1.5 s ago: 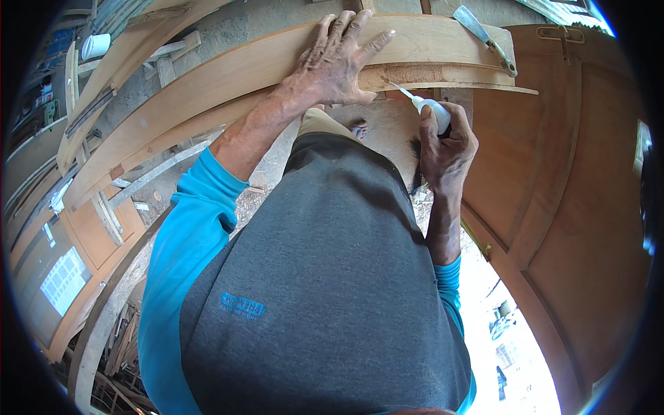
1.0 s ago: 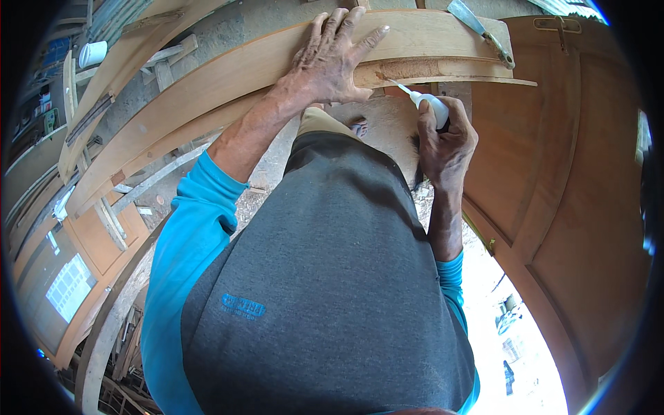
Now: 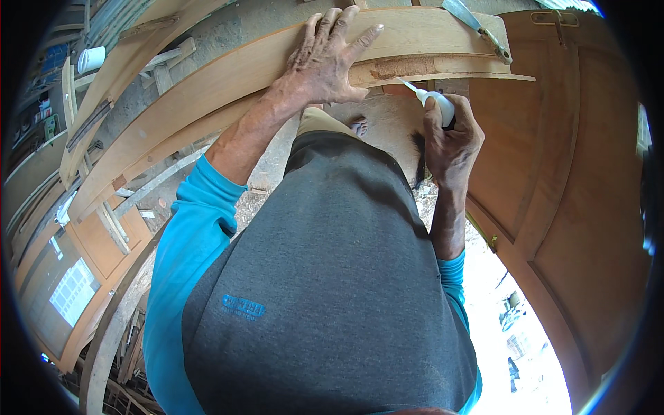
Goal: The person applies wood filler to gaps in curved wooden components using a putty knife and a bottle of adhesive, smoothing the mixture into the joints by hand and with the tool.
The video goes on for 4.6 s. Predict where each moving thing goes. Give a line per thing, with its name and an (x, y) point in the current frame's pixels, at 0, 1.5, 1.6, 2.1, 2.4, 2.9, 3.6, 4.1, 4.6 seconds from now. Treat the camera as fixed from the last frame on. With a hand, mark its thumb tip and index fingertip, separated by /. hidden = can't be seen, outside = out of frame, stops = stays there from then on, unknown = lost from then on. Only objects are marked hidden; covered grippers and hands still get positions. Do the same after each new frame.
white glue bottle with long nozzle: (438, 105) (459, 103) (458, 102) (466, 101) (471, 100) (471, 100) (467, 97) (469, 98) (459, 98)
right hand: (428, 100)/(433, 98) (451, 95)/(455, 98) (451, 95)/(455, 97) (458, 92)/(463, 96) (464, 91)/(468, 95) (464, 91)/(468, 94) (459, 89)/(462, 92) (461, 90)/(464, 93) (451, 90)/(454, 92)

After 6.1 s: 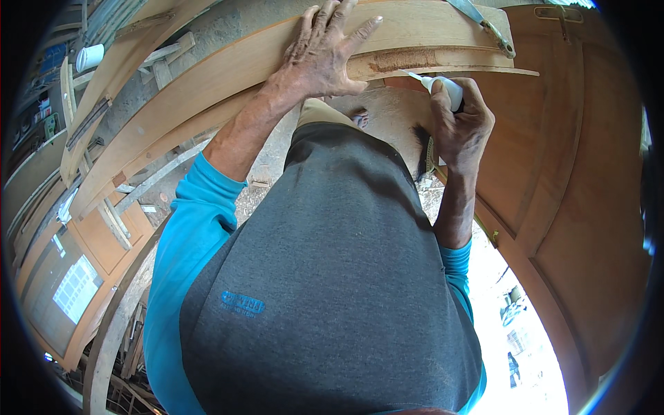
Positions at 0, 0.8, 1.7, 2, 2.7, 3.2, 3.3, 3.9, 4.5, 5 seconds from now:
white glue bottle with long nozzle: (445, 90) (440, 87) (472, 90) (474, 90) (469, 91) (447, 91) (448, 91) (472, 102) (436, 89) (431, 91)
right hand: (433, 84)/(439, 86) (429, 82)/(436, 83) (463, 81)/(467, 85) (466, 81)/(470, 85) (461, 82)/(462, 86) (437, 84)/(438, 87) (437, 84)/(439, 86) (463, 106)/(464, 94) (420, 70)/(417, 77) (415, 71)/(415, 77)

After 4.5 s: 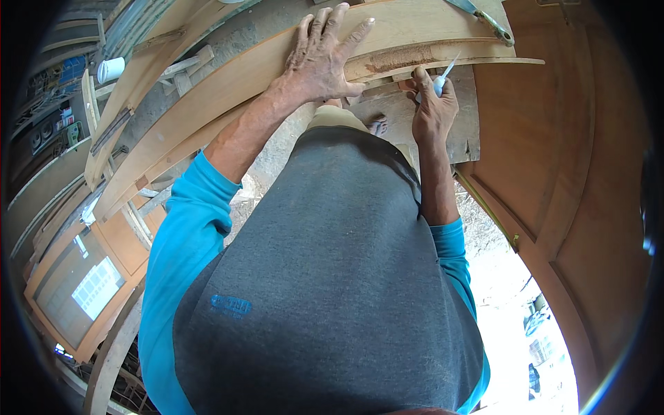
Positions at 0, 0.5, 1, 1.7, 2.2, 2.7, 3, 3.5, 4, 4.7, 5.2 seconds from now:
white glue bottle with long nozzle: (439, 86) (435, 89) (434, 87) (435, 93) (445, 139) (458, 164) (454, 147) (430, 97) (426, 88) (427, 79) (432, 88)
thin wooden strip: (395, 71) (396, 70) (395, 70) (399, 77) (404, 124) (382, 114) (371, 110) (355, 110) (347, 110) stops
right hand: (420, 68)/(420, 77) (417, 70)/(418, 77) (415, 69)/(416, 78) (416, 77)/(415, 80) (432, 126)/(431, 114) (454, 150)/(451, 153) (446, 139)/(450, 130) (420, 93)/(433, 84) (418, 86)/(430, 82) (417, 80)/(430, 72) (424, 88)/(438, 78)

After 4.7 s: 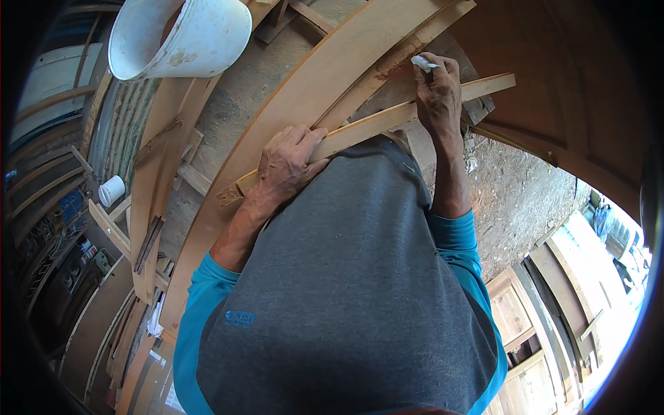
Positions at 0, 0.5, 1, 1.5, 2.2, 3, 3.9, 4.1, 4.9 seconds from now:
white glue bottle with long nozzle: (422, 63) (430, 68) (419, 64) (434, 71) (484, 87) (454, 80) (440, 76) stops
thin wooden strip: (373, 123) (375, 123) (372, 122) (372, 122) (380, 119) (371, 110) stops
left hand: (323, 162)/(324, 132) (323, 161)/(324, 131) (322, 160)/(322, 130) (323, 159)/(321, 130) (311, 158)/(310, 130) (300, 139)/(283, 110) (301, 144)/(285, 109) (302, 140)/(285, 108) (309, 138)/(286, 109)
right hand: (416, 68)/(422, 55) (424, 72)/(431, 58) (412, 69)/(420, 56) (428, 75)/(435, 65) (475, 92)/(476, 79) (452, 86)/(448, 77) (436, 80)/(433, 75) (433, 79)/(433, 76) (429, 80)/(437, 78)

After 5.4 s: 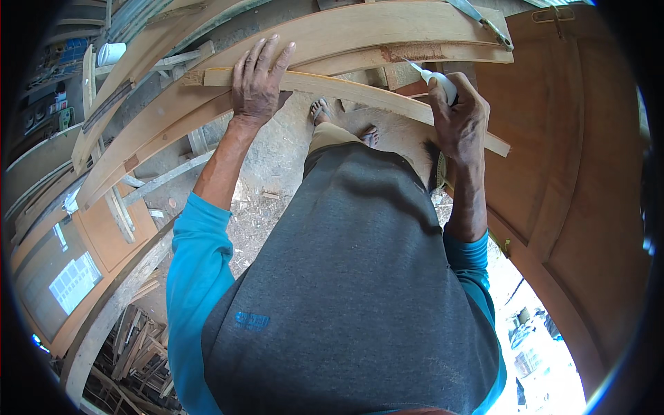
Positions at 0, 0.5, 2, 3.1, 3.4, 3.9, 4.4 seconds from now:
white glue bottle with long nozzle: (441, 86) (464, 87) (443, 84) (438, 82) (454, 84) (456, 83) (471, 82)
left hand: (296, 84)/(292, 44) (297, 83)/(291, 44) (296, 81)/(290, 44) (278, 72)/(294, 44) (286, 75)/(291, 44) (276, 71)/(294, 44) (276, 71)/(294, 44)
right hand: (430, 82)/(440, 88) (456, 85)/(463, 90) (433, 82)/(444, 89) (429, 79)/(440, 85) (445, 80)/(454, 87) (449, 80)/(457, 86) (463, 76)/(468, 83)

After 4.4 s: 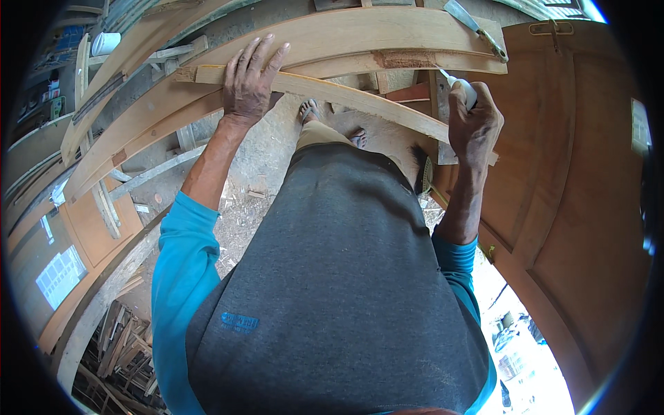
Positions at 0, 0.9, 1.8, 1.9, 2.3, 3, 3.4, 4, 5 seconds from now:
white glue bottle with long nozzle: (463, 91) (467, 92) (468, 91) (468, 88) (467, 82) (467, 84) (466, 80) (467, 86) (425, 84)
right hand: (456, 85)/(460, 92) (462, 85)/(464, 93) (462, 84)/(466, 90) (462, 82)/(465, 87) (460, 76)/(463, 79) (459, 78)/(463, 81) (459, 74)/(463, 79) (459, 80)/(464, 86) (414, 84)/(424, 87)

